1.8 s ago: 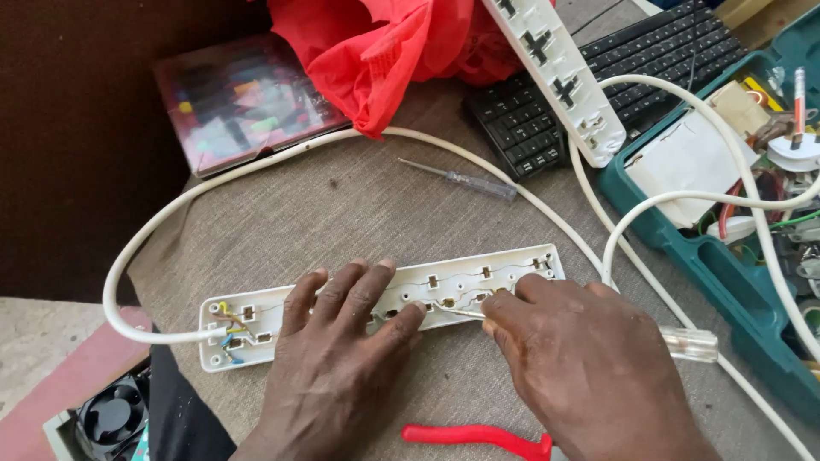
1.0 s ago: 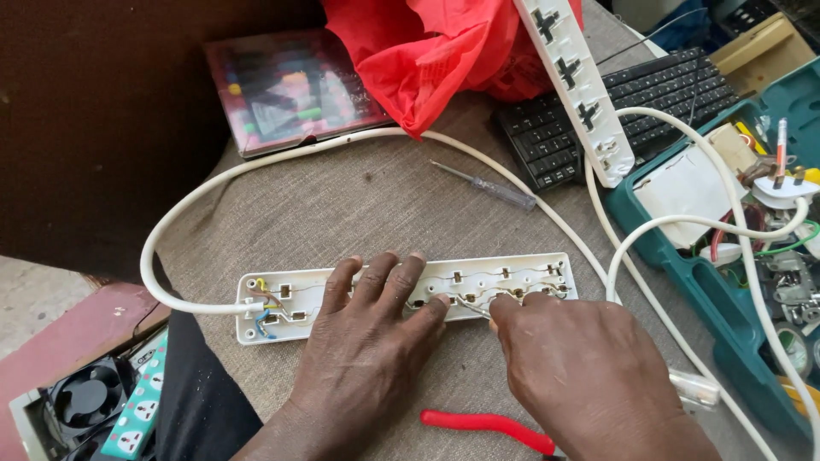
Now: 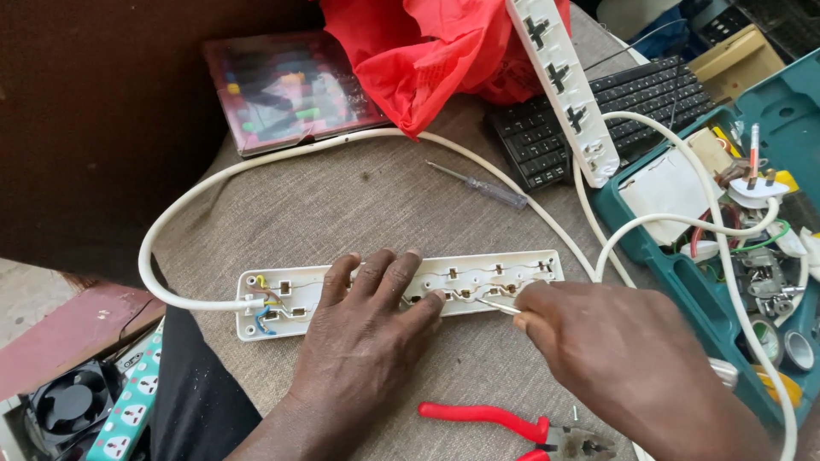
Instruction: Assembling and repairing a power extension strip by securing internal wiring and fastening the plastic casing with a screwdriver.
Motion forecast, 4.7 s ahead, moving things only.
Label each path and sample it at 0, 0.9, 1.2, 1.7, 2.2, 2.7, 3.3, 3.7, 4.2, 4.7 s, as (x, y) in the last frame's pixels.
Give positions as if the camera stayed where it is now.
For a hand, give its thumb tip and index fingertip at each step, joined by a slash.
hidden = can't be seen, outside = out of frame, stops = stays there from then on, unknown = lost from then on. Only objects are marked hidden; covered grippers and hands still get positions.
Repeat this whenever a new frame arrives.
large clear-handled tester screwdriver: (610, 338) (610, 296) (579, 296) (683, 274) (645, 308) (627, 319) (625, 323) (611, 318) (617, 290) (597, 287)
left hand: (430, 324)/(432, 303) (440, 323)/(428, 286) (515, 375)/(496, 317) (489, 333)/(487, 291) (452, 334)/(477, 301) (456, 332)/(483, 294) stops
right hand: (524, 317)/(535, 331) (597, 282)/(604, 279) (599, 281)/(583, 220) (623, 269)/(583, 269) (580, 303)/(555, 294) (564, 305)/(546, 294) (562, 306)/(543, 293) (546, 304)/(536, 288) (556, 284)/(534, 294) (534, 281)/(531, 296)

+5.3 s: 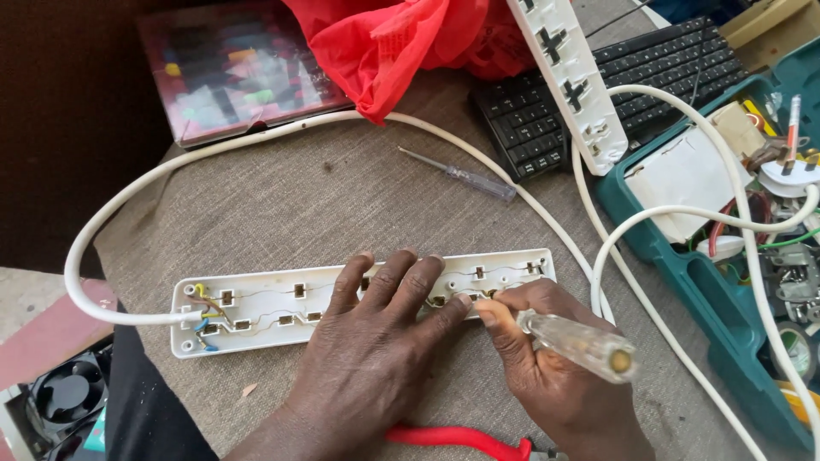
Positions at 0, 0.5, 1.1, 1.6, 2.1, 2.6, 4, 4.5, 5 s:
large clear-handled tester screwdriver: (545, 329) (593, 304) (692, 285) (702, 285) (699, 291) (697, 287) (676, 290) (675, 310) (666, 302)
left hand: (440, 343)/(464, 300) (432, 353)/(462, 307) (421, 353)/(461, 308) (426, 351)/(461, 308) (417, 356)/(461, 306) (421, 353)/(462, 306) stops
right hand: (485, 314)/(499, 302) (518, 298)/(522, 300) (613, 278)/(584, 280) (623, 271)/(597, 273) (615, 277)/(597, 283) (612, 277)/(597, 284) (591, 276)/(586, 284) (584, 294)/(583, 291) (572, 289)/(576, 290)

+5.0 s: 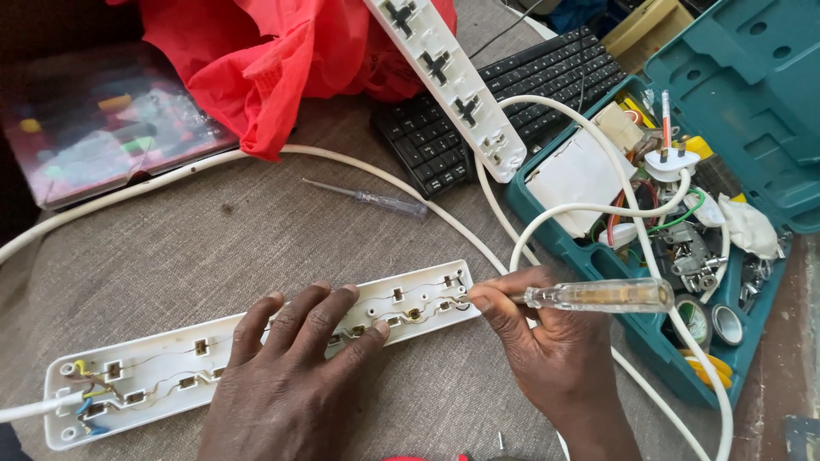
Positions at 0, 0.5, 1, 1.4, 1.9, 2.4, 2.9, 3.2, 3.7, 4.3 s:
large clear-handled tester screwdriver: (564, 297) (553, 289) (567, 305) (574, 290) (574, 297) (562, 292) (564, 303) (566, 288) (561, 299) (554, 270)
right hand: (481, 298)/(487, 297) (474, 287)/(484, 298) (493, 309)/(483, 295) (495, 291)/(500, 292) (500, 296)/(493, 296) (480, 300)/(489, 298) (489, 304)/(489, 298) (485, 296)/(491, 293) (486, 302)/(478, 292) (481, 278)/(484, 279)

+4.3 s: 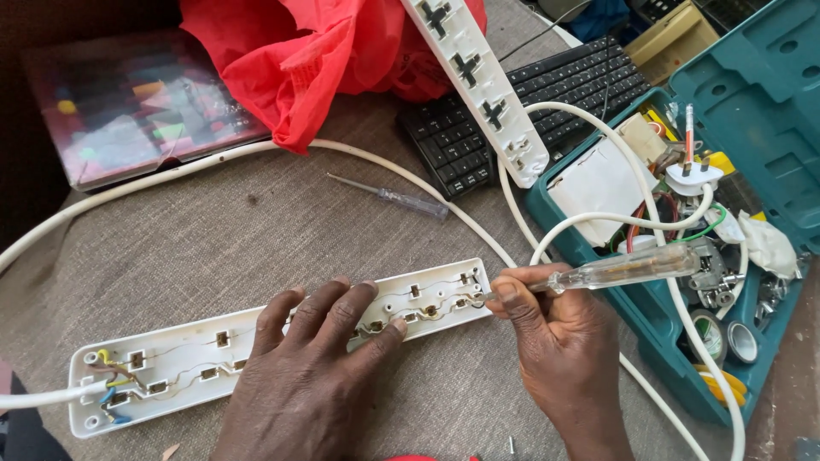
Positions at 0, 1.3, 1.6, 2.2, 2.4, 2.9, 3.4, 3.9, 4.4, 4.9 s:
large clear-handled tester screwdriver: (577, 278) (552, 322) (558, 323) (548, 316) (546, 312) (533, 320) (523, 327) (514, 327) (494, 356) (509, 347)
left hand: (373, 380)/(400, 328) (370, 370)/(399, 328) (372, 374)/(400, 328) (371, 372)/(406, 317) (374, 375)/(404, 317) (380, 373)/(408, 313) (382, 374)/(406, 311) (384, 375)/(408, 313) stops
right hand: (502, 281)/(503, 282) (482, 324)/(469, 304) (485, 327)/(485, 313) (476, 321)/(474, 309) (467, 317)/(467, 306) (457, 323)/(462, 307) (453, 332)/(451, 315) (450, 324)/(442, 320) (440, 338)/(430, 331) (449, 333)/(438, 319)

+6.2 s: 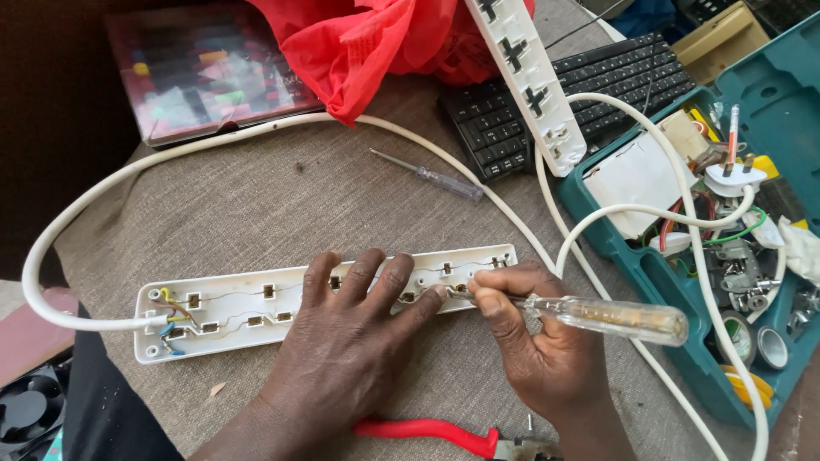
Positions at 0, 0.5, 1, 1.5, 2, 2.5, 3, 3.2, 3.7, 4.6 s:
large clear-handled tester screwdriver: (564, 310) (549, 261) (565, 303) (572, 297) (564, 278) (558, 254) (576, 282) (616, 288) (615, 269) (559, 275)
left hand: (411, 336)/(437, 291) (409, 337)/(438, 289) (407, 335)/(436, 291) (413, 336)/(438, 292) (409, 336)/(438, 291) (406, 335)/(437, 291) (408, 334)/(435, 293) (410, 326)/(422, 295) (406, 322)/(415, 297) (401, 324)/(410, 293)
right hand: (487, 299)/(480, 279) (477, 269)/(475, 273) (496, 299)/(476, 290) (505, 294)/(485, 288) (491, 284)/(481, 285) (483, 265)/(493, 276) (515, 277)/(494, 282) (546, 281)/(523, 288) (599, 301)/(612, 238) (555, 305)/(547, 279)

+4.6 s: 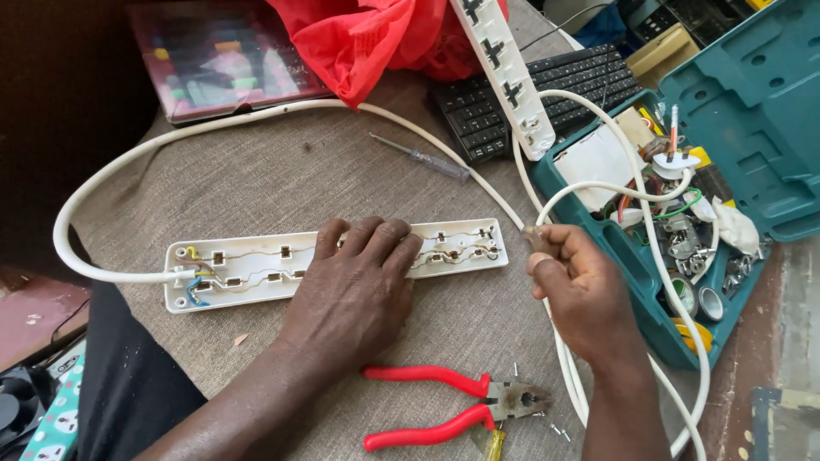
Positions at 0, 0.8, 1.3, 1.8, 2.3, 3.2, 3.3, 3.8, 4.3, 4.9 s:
large clear-handled tester screwdriver: (538, 241) (574, 245) (537, 234) (539, 233) (440, 331) (467, 313) (479, 313) (479, 313) (479, 313) hidden
open white power strip base with wiring: (337, 265) (338, 265) (336, 263) (337, 262) (338, 264) (334, 264) (334, 266) (337, 268) (392, 249) (417, 241)
white three-pin plug with cord: (674, 165) (674, 165) (674, 165) (674, 165) (674, 165) (674, 165) (674, 165) (674, 165) (674, 165) (750, 144)
left hand: (406, 279)/(413, 251) (411, 291)/(430, 264) (408, 292)/(415, 267) (407, 291)/(415, 267) (416, 300)/(420, 272) (410, 288)/(420, 270) (412, 284)/(422, 270) (409, 287)/(430, 264) (398, 274)/(413, 264) (398, 253)/(414, 223)
right hand: (536, 261)/(528, 242) (723, 218)/(599, 239) (629, 184)/(562, 233) (634, 183)/(567, 234) (401, 339)/(419, 344) (473, 349)/(479, 326) (474, 390)/(477, 348) (493, 371)/(462, 359) outside (749, 143)/(762, 128)

